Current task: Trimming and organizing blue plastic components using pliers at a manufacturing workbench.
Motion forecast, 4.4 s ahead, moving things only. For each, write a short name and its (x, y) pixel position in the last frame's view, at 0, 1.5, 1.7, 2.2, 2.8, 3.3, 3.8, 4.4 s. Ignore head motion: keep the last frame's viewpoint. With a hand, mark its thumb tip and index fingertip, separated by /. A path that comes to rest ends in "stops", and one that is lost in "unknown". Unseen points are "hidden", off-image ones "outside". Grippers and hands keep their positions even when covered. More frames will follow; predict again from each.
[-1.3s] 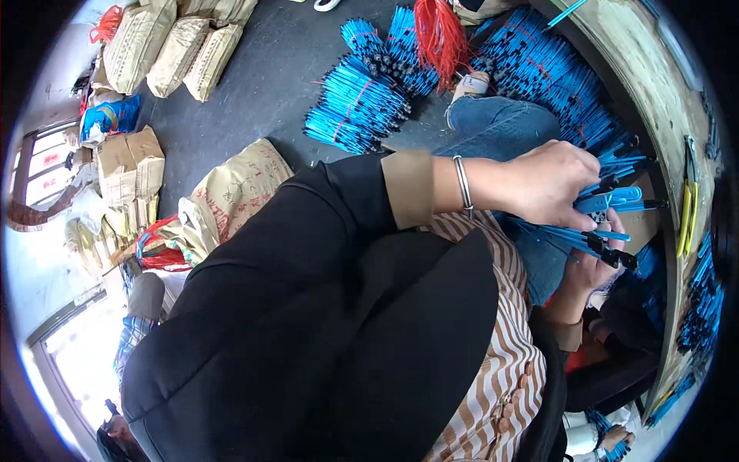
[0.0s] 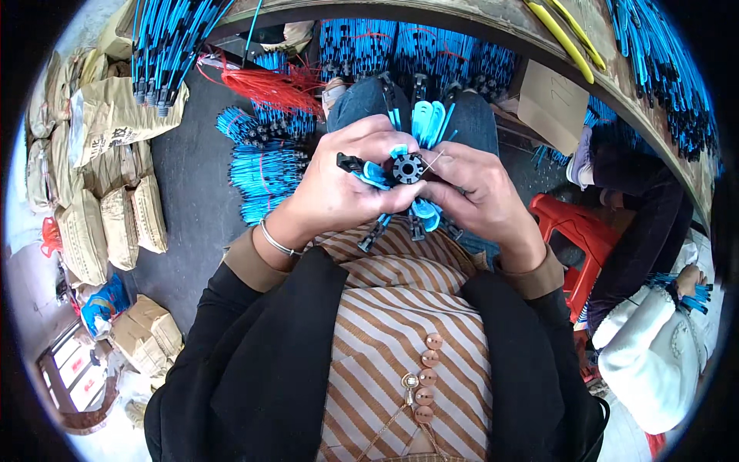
blue rib assembly with black hub: (406, 170) (397, 156) (399, 156) (413, 164) (409, 152) (421, 177) (411, 162) (409, 164)
yellow-handled pliers: (554, 25) (615, 55) (524, 167) (512, 164) (484, 176) (498, 217) (489, 196) (493, 206)
left hand: (411, 182)/(413, 151) (424, 178)/(413, 153) (430, 188)/(420, 160) (443, 200)/(439, 164) (438, 186)/(431, 146) (434, 216)/(441, 178) (431, 209)/(441, 170) (429, 208)/(437, 169)
right hand: (422, 186)/(413, 163) (586, 60)/(573, 23) (497, 215)/(511, 136) (531, 163)/(504, 157) (488, 197)/(481, 165) (520, 260)/(500, 214) (495, 293)/(459, 245) (500, 281)/(477, 224)

